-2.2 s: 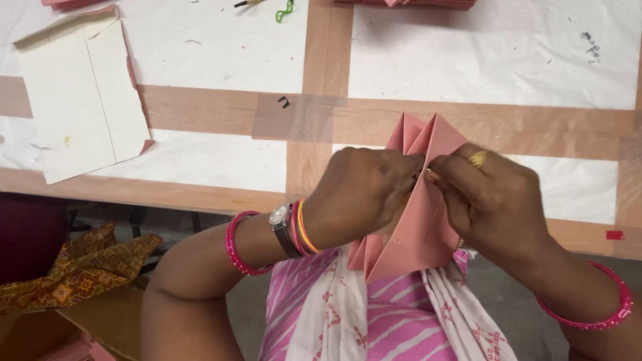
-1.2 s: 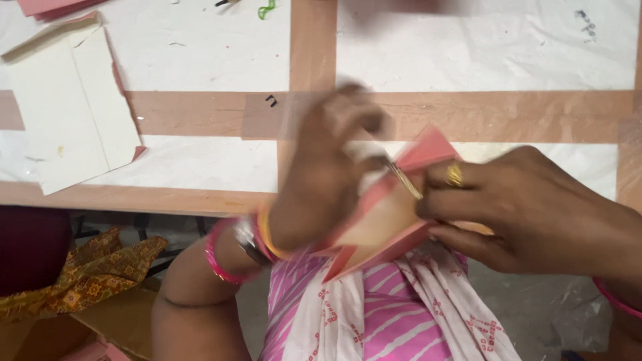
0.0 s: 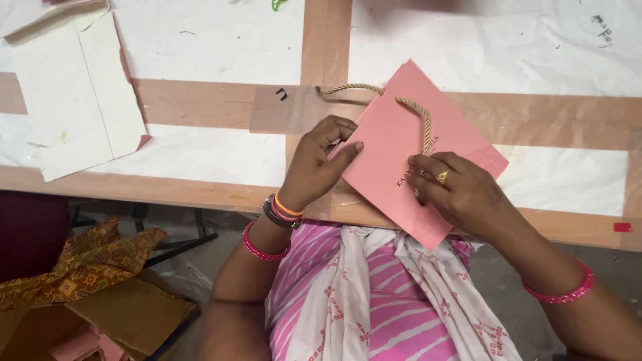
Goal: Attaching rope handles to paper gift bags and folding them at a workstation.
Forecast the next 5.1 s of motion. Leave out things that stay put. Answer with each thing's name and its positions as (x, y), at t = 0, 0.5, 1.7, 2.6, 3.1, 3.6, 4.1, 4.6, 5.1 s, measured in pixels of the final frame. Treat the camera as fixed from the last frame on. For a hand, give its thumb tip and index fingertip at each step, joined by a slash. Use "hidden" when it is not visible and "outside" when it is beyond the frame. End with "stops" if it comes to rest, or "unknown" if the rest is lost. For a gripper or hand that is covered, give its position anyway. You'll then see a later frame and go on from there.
pink paper gift bag: (416, 150) (435, 166) (456, 169) (465, 169) (462, 183) (465, 181) (461, 178) (459, 181) (464, 177)
gold twisted rope handle: (423, 115) (427, 128) (474, 149) (481, 155) (466, 175) (463, 178) (458, 172) (449, 175) (450, 174)
left hand: (356, 147)/(356, 140) (366, 188)/(379, 163) (412, 231)/(417, 200) (418, 220)/(436, 185) (404, 235)/(409, 218) (401, 234)/(408, 222) (382, 226)/(401, 203) (387, 217)/(394, 203) (386, 213)/(394, 201)
right hand: (426, 193)/(413, 176) (422, 176)/(409, 162) (434, 230)/(445, 223) (432, 228)/(446, 229) (418, 247)/(425, 240) (414, 246)/(421, 245) (411, 236)/(419, 232) (401, 227)/(410, 230) (401, 226)/(408, 228)

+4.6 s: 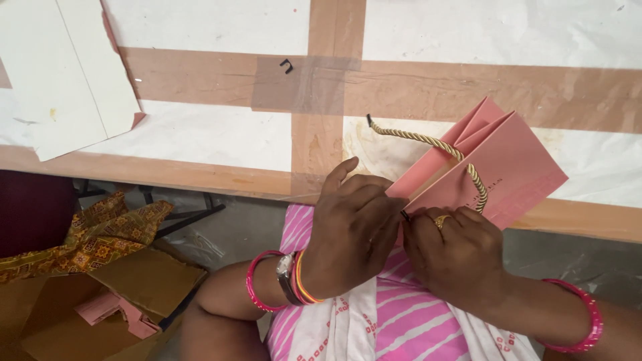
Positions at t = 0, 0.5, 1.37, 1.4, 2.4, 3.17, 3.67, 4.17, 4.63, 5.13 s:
pink paper gift bag: (481, 178) (488, 174) (471, 158) (468, 158) (455, 167) (434, 202) (449, 180) (537, 103) (443, 118) (439, 125)
gold twisted rope handle: (469, 168) (470, 166) (461, 150) (461, 149) (467, 152) (367, 167) (400, 140) outside (356, 49) (354, 62)
left hand: (396, 220)/(403, 205) (395, 215)/(404, 204) (382, 199)/(406, 187) (383, 198)/(404, 189) (365, 187)/(366, 180) (307, 140)/(310, 127) (366, 163)/(363, 129) (295, 106)/(281, 69) outside unknown
right hand: (411, 225)/(421, 230) (412, 223)/(419, 226) (407, 216)/(411, 202) (405, 215)/(411, 202) (427, 245)/(422, 225) (417, 207)/(398, 188) (494, 183)/(525, 151) (535, 249)/(552, 213) (432, 165)/(481, 91) (447, 194)/(450, 123)

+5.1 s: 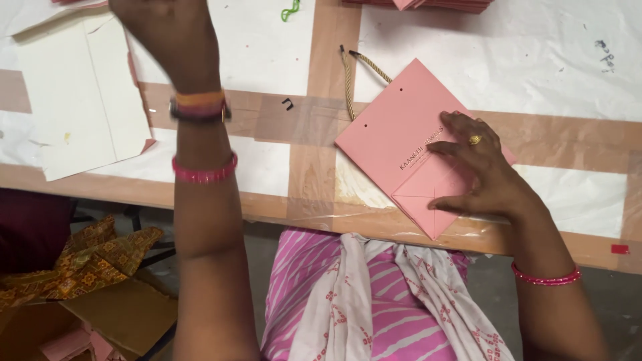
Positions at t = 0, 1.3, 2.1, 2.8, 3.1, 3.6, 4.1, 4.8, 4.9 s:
pink paper gift bag: (421, 148) (424, 154) (423, 170) (439, 178) (432, 189) (420, 199) (410, 214) (399, 243) (396, 242)
gold twisted rope handle: (349, 95) (346, 77) (353, 106) (366, 138) (359, 153) (346, 153) (344, 153) (363, 155) (365, 155)
gold twisted rope handle: hidden (426, 228) (414, 248) (416, 270) (416, 280) (418, 279) (423, 271) stops
right hand: (431, 209)/(430, 147) (449, 166)/(445, 161) (422, 170)/(427, 178) (438, 199)/(446, 195) (438, 198)/(441, 196) (419, 185)/(422, 187) (416, 193)/(419, 185) (417, 229)/(413, 202) (424, 229)/(418, 207)

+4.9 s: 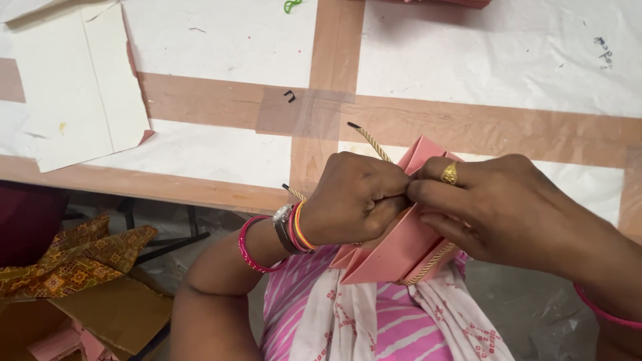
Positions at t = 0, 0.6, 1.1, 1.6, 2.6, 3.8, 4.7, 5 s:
pink paper gift bag: (403, 231) (406, 227) (410, 228) (409, 218) (443, 172) (444, 188) (463, 177) (467, 179)
gold twisted rope handle: (375, 144) (374, 145) (347, 247) (335, 224) (350, 103) (331, 163) (342, 172) (342, 178)
gold twisted rope handle: (433, 261) (432, 256) (436, 258) (437, 233) (416, 143) (419, 166) (451, 176) (450, 177)
left hand: (397, 197)/(402, 198) (405, 202)/(408, 194) (377, 188)/(372, 185) (333, 132)/(334, 131) (376, 155)/(373, 127) (380, 213)/(377, 203) (391, 210)/(393, 196) (393, 214)/(396, 198)
right hand: (430, 219)/(426, 197) (431, 217)/(418, 204) (443, 232)/(434, 217) (432, 210)/(428, 188) (389, 238)/(380, 228) (396, 207)/(398, 203) (404, 212)/(404, 210) (407, 215)/(405, 210)

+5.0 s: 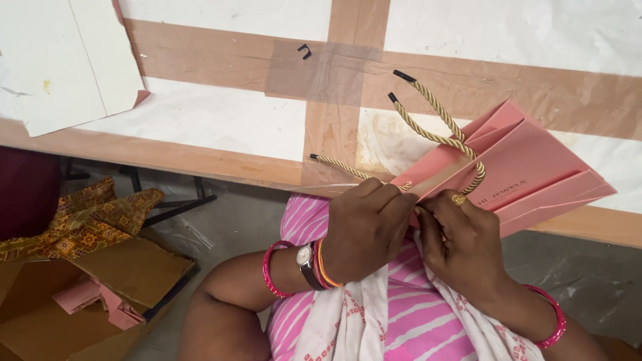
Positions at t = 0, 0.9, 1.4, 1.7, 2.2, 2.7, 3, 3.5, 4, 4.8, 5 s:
pink paper gift bag: (502, 178) (493, 173) (487, 168) (497, 166) (522, 172) (561, 186) (562, 208) (539, 183) (531, 176) (541, 171) (533, 175)
gold twisted rope handle: (351, 170) (341, 177) (400, 112) (405, 109) (425, 113) (521, 73) (446, 160) (419, 96) (419, 90) (443, 126) (432, 126)
gold twisted rope handle: (480, 172) (463, 161) (460, 152) (467, 148) (492, 145) (559, 140) (457, 150) (462, 93) (521, 109) (507, 121) (493, 125)
left hand: (409, 216)/(414, 198) (405, 211)/(417, 193) (401, 205)/(405, 191) (393, 203)/(420, 183) (424, 196)/(432, 187) (456, 167)/(464, 163) (417, 86)/(418, 82) (489, 147)/(511, 129) (493, 143)/(517, 123) (498, 91)/(497, 82) (493, 70)/(489, 68)
right hand: (425, 213)/(422, 208) (425, 212)/(426, 208) (426, 208)/(425, 198) (428, 199)/(431, 197) (434, 236)/(447, 182) (470, 220)/(476, 188) (477, 215)/(483, 186) (526, 190)/(566, 168) (521, 178)/(575, 162) (550, 102)/(597, 69) (527, 84)/(533, 58)

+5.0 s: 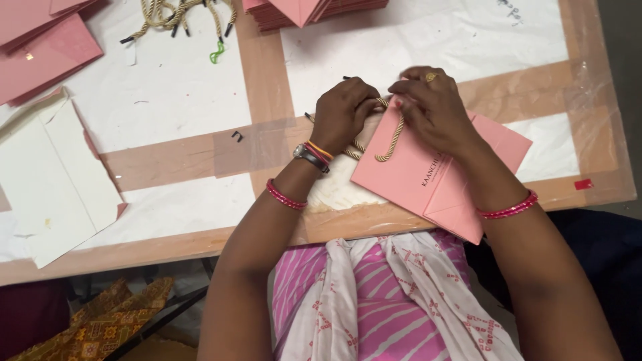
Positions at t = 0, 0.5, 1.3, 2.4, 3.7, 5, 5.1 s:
pink paper gift bag: (441, 165) (436, 167) (434, 167) (437, 159) (416, 161) (420, 166) (420, 165)
gold twisted rope handle: (351, 153) (348, 149) (362, 94) (371, 82) (295, 139) (364, 79) (364, 78)
gold twisted rope handle: (395, 138) (389, 141) (378, 158) (399, 126) (382, 128) (376, 120) (376, 120)
left hand: (376, 101)/(374, 100) (373, 93)/(368, 89) (355, 161)/(361, 149) (348, 125)/(349, 116) (368, 69)/(366, 69) (371, 142)/(369, 121) (373, 138)/(368, 122)
right hand: (402, 102)/(397, 85) (393, 125)/(394, 95) (382, 170)/(378, 156) (417, 94)/(414, 69) (388, 120)/(392, 103) (391, 113)/(386, 88) (391, 113)/(385, 88)

